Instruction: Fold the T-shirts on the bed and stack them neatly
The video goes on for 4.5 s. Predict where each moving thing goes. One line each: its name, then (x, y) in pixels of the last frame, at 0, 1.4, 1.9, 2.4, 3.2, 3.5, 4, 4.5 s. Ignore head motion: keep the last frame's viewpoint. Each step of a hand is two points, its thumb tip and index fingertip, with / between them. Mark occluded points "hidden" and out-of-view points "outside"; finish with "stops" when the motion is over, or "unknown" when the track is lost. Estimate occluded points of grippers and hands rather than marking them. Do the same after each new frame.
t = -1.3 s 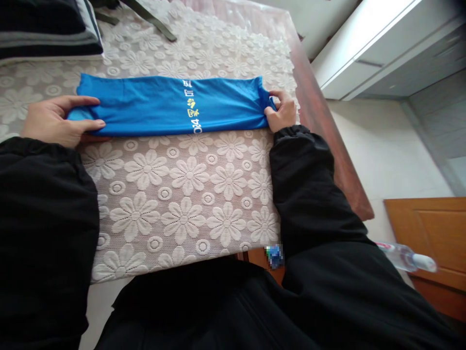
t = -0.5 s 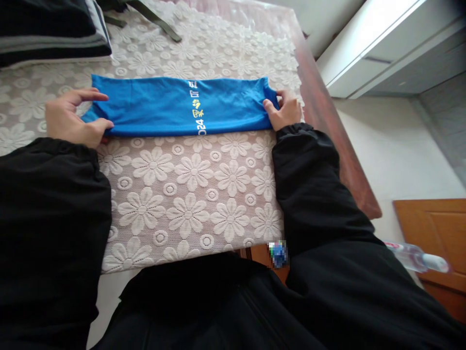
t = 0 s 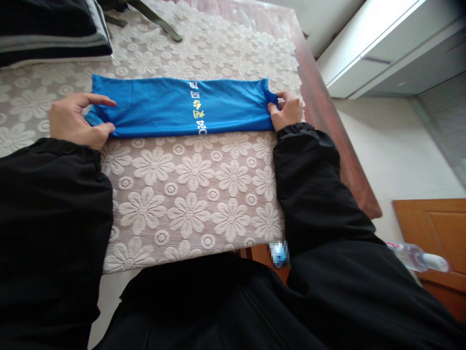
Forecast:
left hand: (115, 126)/(111, 101) (102, 120)/(106, 99) (96, 118)/(103, 97) (109, 117)/(105, 96) (102, 101)/(100, 91) (76, 87)/(84, 75) (74, 98)/(86, 105) (72, 91)/(74, 85)

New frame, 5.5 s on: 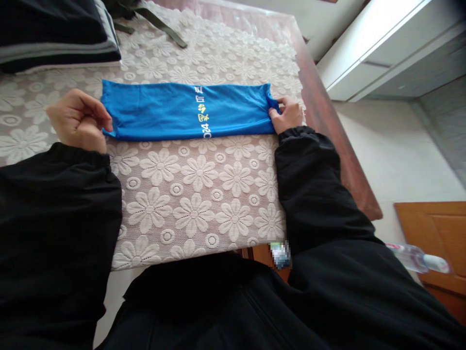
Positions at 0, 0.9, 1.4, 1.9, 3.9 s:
blue printed T-shirt: (189, 111) (190, 111) (190, 112) (190, 111) outside
right hand: (269, 111)/(270, 105) (270, 112)/(271, 105) (269, 109)/(271, 105) (270, 111)/(271, 104) outside

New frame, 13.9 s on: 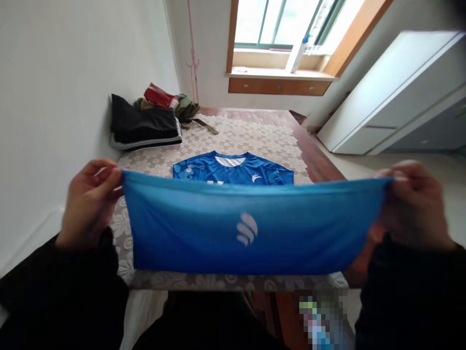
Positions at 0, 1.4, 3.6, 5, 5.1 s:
blue printed T-shirt: (244, 216) (233, 197) (232, 200) (233, 190) (233, 190)
left hand: (129, 174)/(114, 169) (167, 211)/(158, 218) (151, 183)/(147, 181) (176, 169)/(169, 161) (176, 170)/(169, 160)

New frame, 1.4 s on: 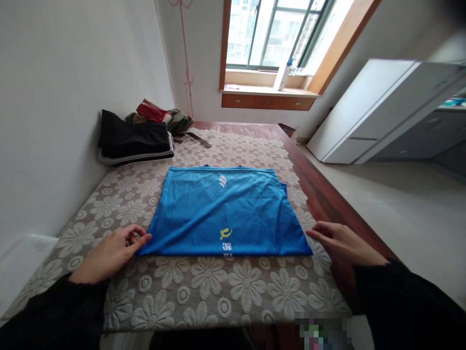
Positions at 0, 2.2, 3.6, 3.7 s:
left hand: (154, 233)/(145, 240) (137, 203)/(133, 200) (167, 185)/(160, 176) (167, 186)/(160, 175)
right hand: (303, 229)/(314, 240) (319, 212)/(317, 210) (280, 188)/(281, 184) (280, 188)/(281, 183)

